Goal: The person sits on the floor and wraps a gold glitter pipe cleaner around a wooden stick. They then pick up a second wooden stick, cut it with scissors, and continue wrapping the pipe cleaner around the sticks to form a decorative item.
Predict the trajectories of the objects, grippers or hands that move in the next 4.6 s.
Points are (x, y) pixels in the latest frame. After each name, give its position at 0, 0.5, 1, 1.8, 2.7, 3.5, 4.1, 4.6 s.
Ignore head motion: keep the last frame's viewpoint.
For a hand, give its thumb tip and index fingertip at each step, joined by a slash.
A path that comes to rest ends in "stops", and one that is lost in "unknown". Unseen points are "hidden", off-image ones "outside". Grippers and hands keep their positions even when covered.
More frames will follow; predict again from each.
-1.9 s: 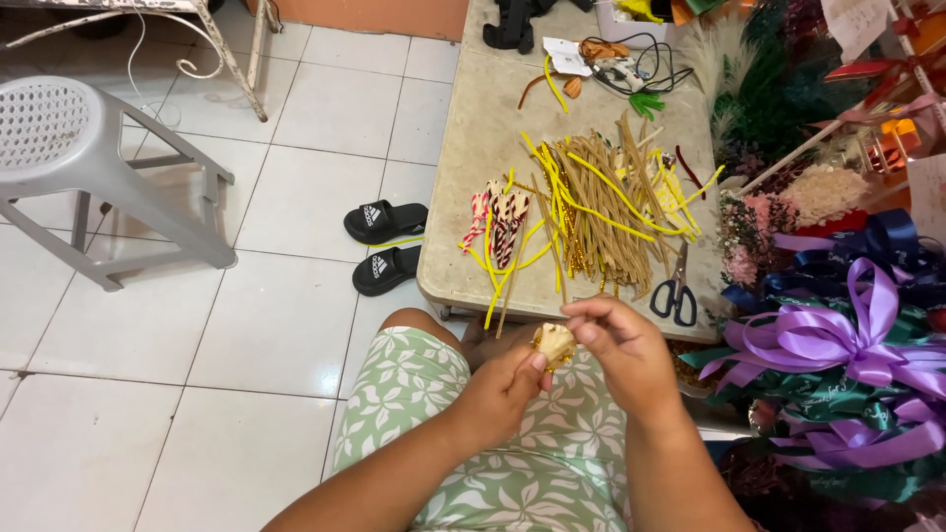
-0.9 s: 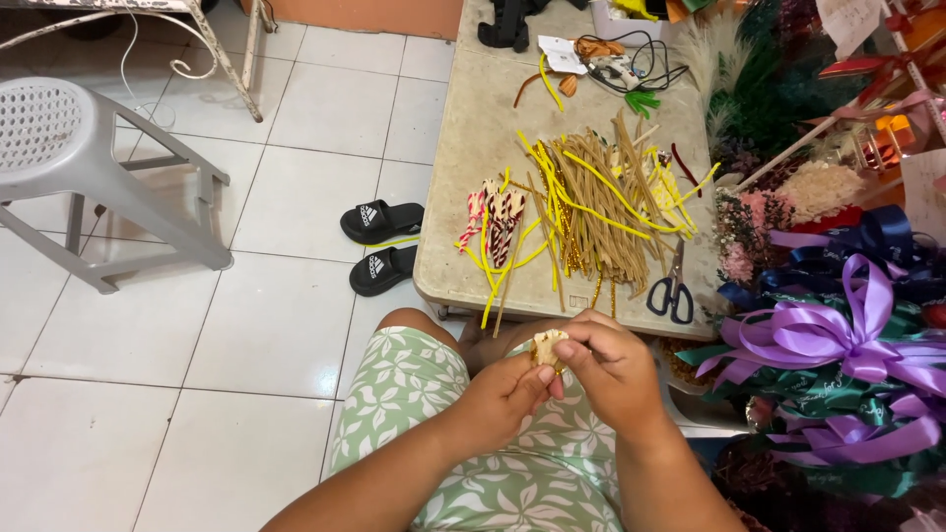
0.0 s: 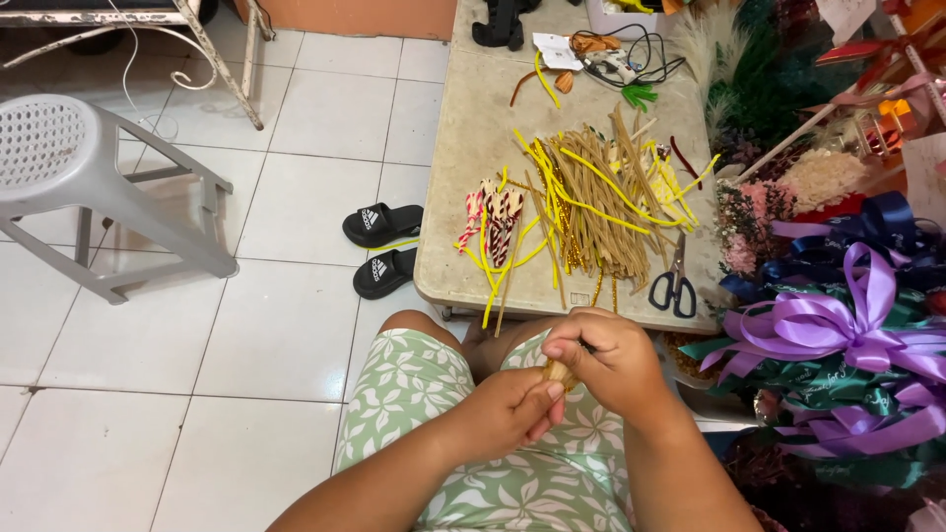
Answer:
beige and gold pipe cleaner petal: (557, 375) (549, 358) (488, 322) (499, 331) (515, 400) (528, 386) stops
left hand: (559, 386)/(554, 420) (550, 375)/(558, 406) (505, 330)/(525, 347) (518, 340)/(539, 322) (534, 383)/(536, 392) (546, 364)/(549, 368) (547, 366)/(551, 380) (542, 373)/(546, 386)
right hand: (551, 344)/(549, 350) (565, 341)/(562, 334) (555, 343)/(558, 315) (529, 348)/(514, 334) (536, 373)/(544, 374) (536, 363)/(541, 358) (535, 354)/(542, 359) (547, 362)/(554, 356)

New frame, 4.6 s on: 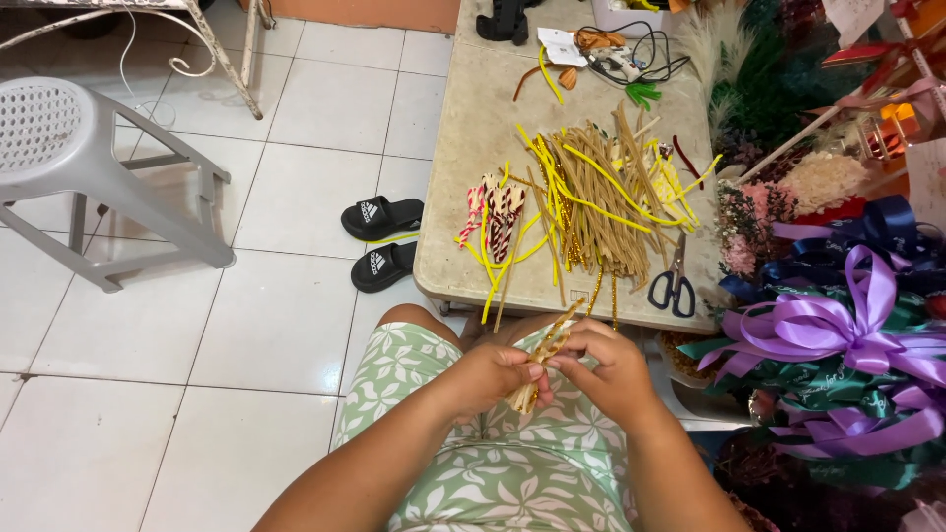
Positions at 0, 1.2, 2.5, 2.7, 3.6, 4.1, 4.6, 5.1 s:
beige and gold pipe cleaner petal: (526, 390) (519, 377) (513, 403) (513, 404) (520, 412) (543, 379) (519, 413) (551, 400)
left hand: (543, 370)/(547, 383) (519, 378)/(521, 401) (533, 383)/(528, 407) (536, 382)/(526, 410) (546, 390)/(542, 414) (520, 379)/(530, 383) (544, 391)/(542, 413) (547, 398)/(529, 418)
right hand: (549, 359)/(555, 354) (545, 367)/(526, 364) (541, 380)/(536, 372) (542, 382)/(538, 374) (561, 382)/(546, 374) (550, 374)/(550, 372) (560, 387)/(552, 376) (556, 403)/(561, 389)

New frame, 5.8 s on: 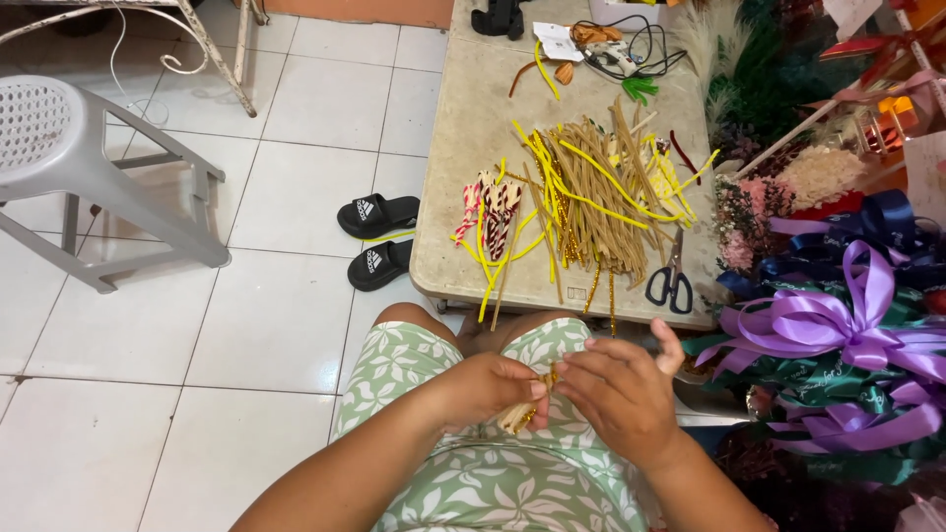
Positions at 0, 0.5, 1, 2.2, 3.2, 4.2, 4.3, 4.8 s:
beige and gold pipe cleaner petal: (520, 412) (541, 379) (513, 414) (532, 354) (543, 380) (554, 364) stops
left hand: (548, 388)/(544, 412) (523, 385)/(527, 392) (541, 391)/(537, 414) (459, 286)/(498, 291) (547, 388)/(537, 414) (536, 379)/(533, 404) (537, 378)/(527, 407) (533, 371)/(535, 387)
right hand: (556, 382)/(558, 373) (559, 373)/(555, 367) (555, 386)/(552, 376) (580, 361)/(574, 348) (548, 358)/(547, 379) (550, 379)/(547, 326) (548, 382)/(550, 321) (549, 357)/(543, 359)

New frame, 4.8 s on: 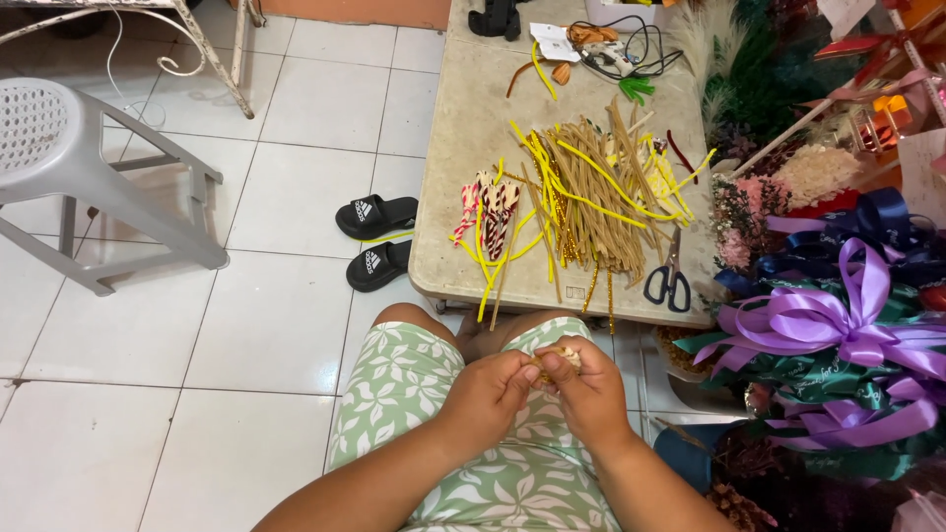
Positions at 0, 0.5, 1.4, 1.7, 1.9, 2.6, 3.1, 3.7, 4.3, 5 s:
beige and gold pipe cleaner petal: (551, 364) (548, 362) (551, 359) (542, 361) (543, 361) (545, 365) (550, 376) (549, 371) (506, 320) (555, 271)
left hand: (533, 370)/(535, 386) (539, 370)/(544, 389) (531, 377)/(538, 392) (536, 380)/(539, 392) (532, 382)/(534, 396) (538, 384)/(545, 401) (542, 393)/(543, 412) (539, 388)/(543, 404) (512, 338)/(526, 331) (480, 328)/(489, 315)
right hand: (549, 356)/(542, 358) (563, 340)/(556, 358) (600, 338)/(554, 316) (565, 339)/(554, 346) (593, 330)/(562, 312) (562, 351)/(549, 340) (560, 362)/(549, 352) (560, 351)/(552, 347) (510, 375)/(506, 388) (530, 341)/(520, 345)

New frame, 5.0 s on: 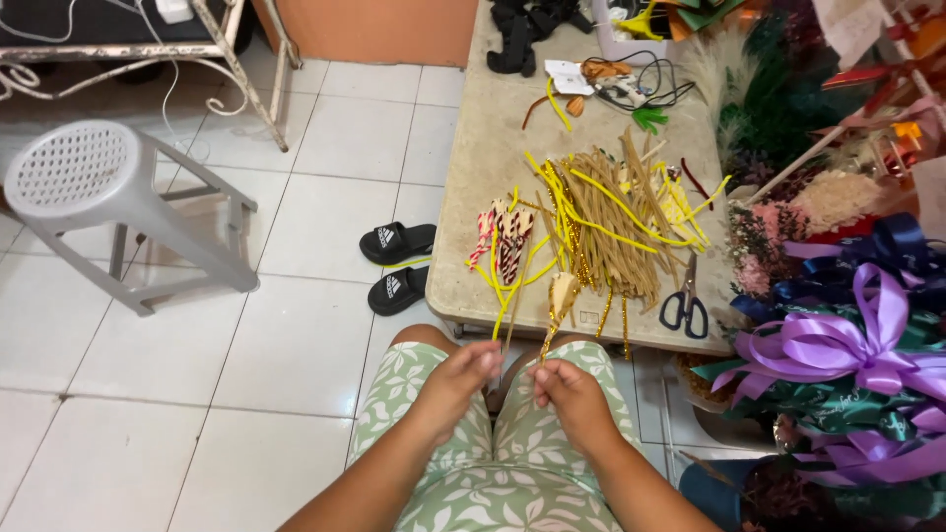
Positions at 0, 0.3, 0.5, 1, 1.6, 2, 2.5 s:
beige and gold pipe cleaner petal: (560, 301) (581, 242) (566, 234) (533, 249) (491, 234) (476, 241) (476, 241)
left hand: (488, 357)/(498, 346) (476, 367)/(491, 369) (476, 372)/(491, 376) (483, 376)/(500, 381) (485, 375)/(499, 378) (492, 377)/(506, 383) (484, 375)/(497, 378)
right hand: (539, 371)/(530, 375) (561, 306)/(549, 305) (559, 291)/(548, 288) (536, 299)/(523, 300) (505, 276)/(499, 275) (545, 324)/(534, 320) (558, 327)/(554, 320)

